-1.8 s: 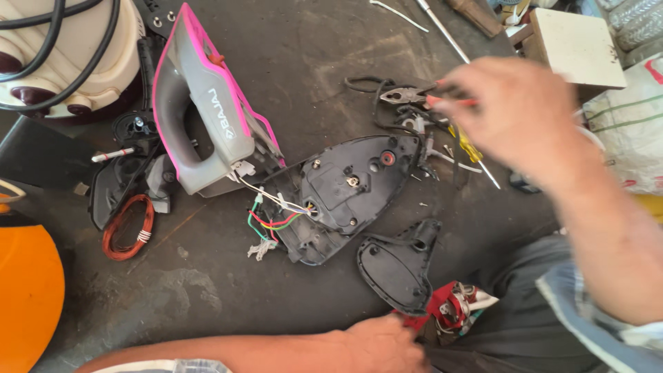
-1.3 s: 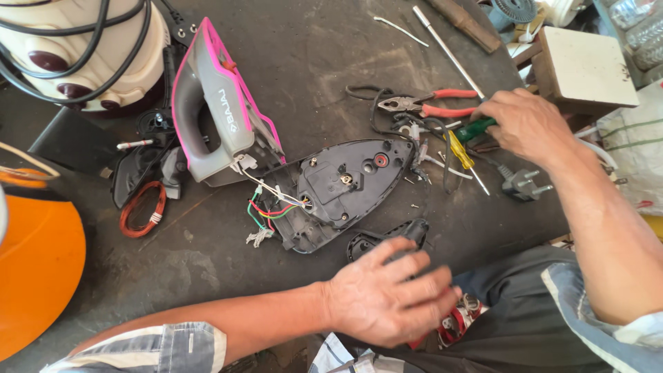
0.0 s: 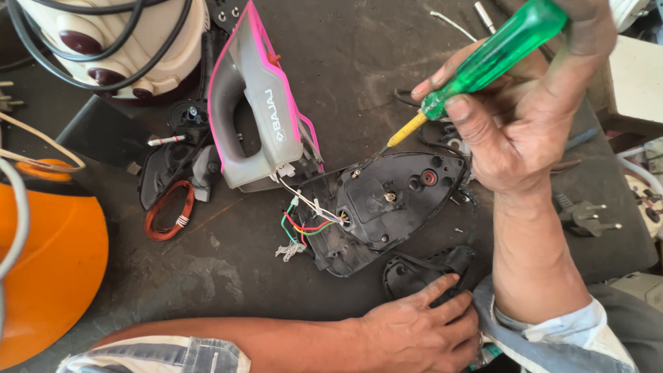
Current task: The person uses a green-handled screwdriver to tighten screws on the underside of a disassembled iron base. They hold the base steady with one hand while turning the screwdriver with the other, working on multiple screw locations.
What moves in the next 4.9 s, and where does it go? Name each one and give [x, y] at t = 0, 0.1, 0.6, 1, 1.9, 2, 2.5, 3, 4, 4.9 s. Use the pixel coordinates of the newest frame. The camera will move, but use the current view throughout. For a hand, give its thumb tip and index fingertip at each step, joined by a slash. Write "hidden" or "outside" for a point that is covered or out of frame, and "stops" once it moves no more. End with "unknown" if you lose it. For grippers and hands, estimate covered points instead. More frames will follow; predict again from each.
green-handled screwdriver: [461, 81] [461, 82] [455, 84] [434, 110] [436, 110] [440, 109] [437, 104] [434, 104] hidden hidden
left hand: [450, 358]/[462, 333] [452, 357]/[465, 333] [451, 360]/[460, 335] [451, 360]/[461, 333] [451, 362]/[462, 338] [454, 360]/[463, 339] [437, 366]/[461, 356] [441, 365]/[471, 362] outside outside
right hand: [453, 95]/[564, 1] [453, 94]/[570, 2] [452, 102]/[561, 16] [410, 125]/[503, 31] [419, 124]/[452, 40] [406, 120]/[451, 34] [400, 120]/[446, 24] [415, 117]/[440, 7] unknown

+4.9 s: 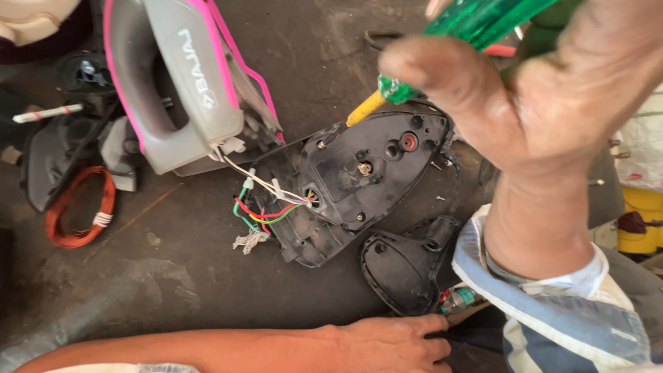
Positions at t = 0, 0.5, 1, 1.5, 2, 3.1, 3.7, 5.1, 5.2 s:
green-handled screwdriver: hidden [438, 28] [423, 35] [431, 43] [429, 51] [428, 32] [420, 41] [421, 66] [430, 39]
left hand: outside/[428, 369] [417, 352]/[428, 346] [416, 338]/[436, 335] [422, 328]/[446, 323] [423, 335]/[451, 331] [427, 323]/[453, 317] [428, 330]/[453, 325] [429, 329]/[463, 324] [430, 328]/[455, 326]

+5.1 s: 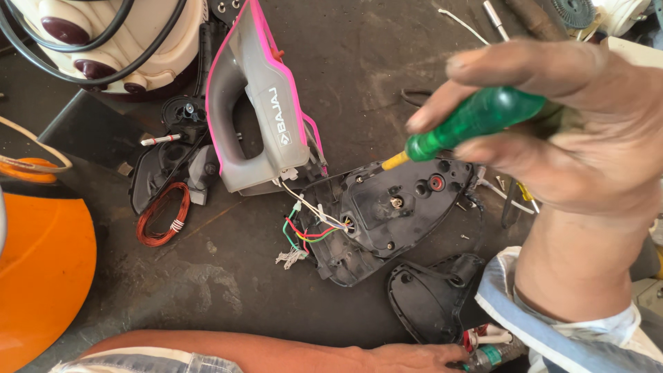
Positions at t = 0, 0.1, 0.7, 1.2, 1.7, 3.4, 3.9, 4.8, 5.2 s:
green-handled screwdriver: [454, 127] [460, 108] [448, 115] [446, 112] [444, 102] [455, 107] [455, 107] [461, 119] [450, 141]
right hand: [425, 150]/[442, 53] [420, 116]/[468, 27] [405, 142]/[450, 48] [427, 127]/[464, 61] [429, 130]/[462, 44] [435, 122]/[475, 37] [419, 113]/[466, 35] [423, 129]/[460, 57] [463, 138]/[455, 73]

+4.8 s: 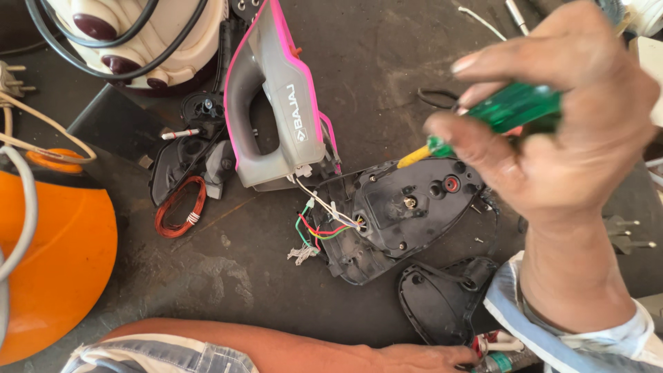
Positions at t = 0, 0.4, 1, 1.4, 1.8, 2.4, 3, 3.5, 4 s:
green-handled screwdriver: [481, 119] [469, 142] [473, 111] [464, 128] [467, 125] [467, 131] [467, 114] [491, 89] [410, 155]
left hand: outside outside outside outside outside outside outside [661, 186]/outside outside/[435, 40]
right hand: [441, 129]/[482, 56] [483, 139]/[477, 71] [460, 117]/[478, 50] [459, 126]/[468, 57] [474, 126]/[460, 58] [461, 123]/[457, 52] [447, 120]/[471, 55] [435, 102]/outside [445, 116]/[481, 24]

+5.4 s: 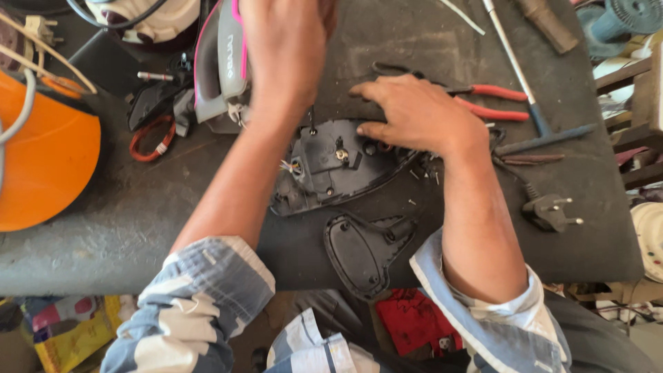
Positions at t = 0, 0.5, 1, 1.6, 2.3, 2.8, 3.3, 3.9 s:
green-handled screwdriver: [311, 112] [301, 75] [307, 101] [310, 83] [316, 58] hidden hidden hidden
left hand: outside/[323, 22] outside/[302, 21] outside/[352, 20] [346, 4]/[362, 51] outside/[350, 1] unknown

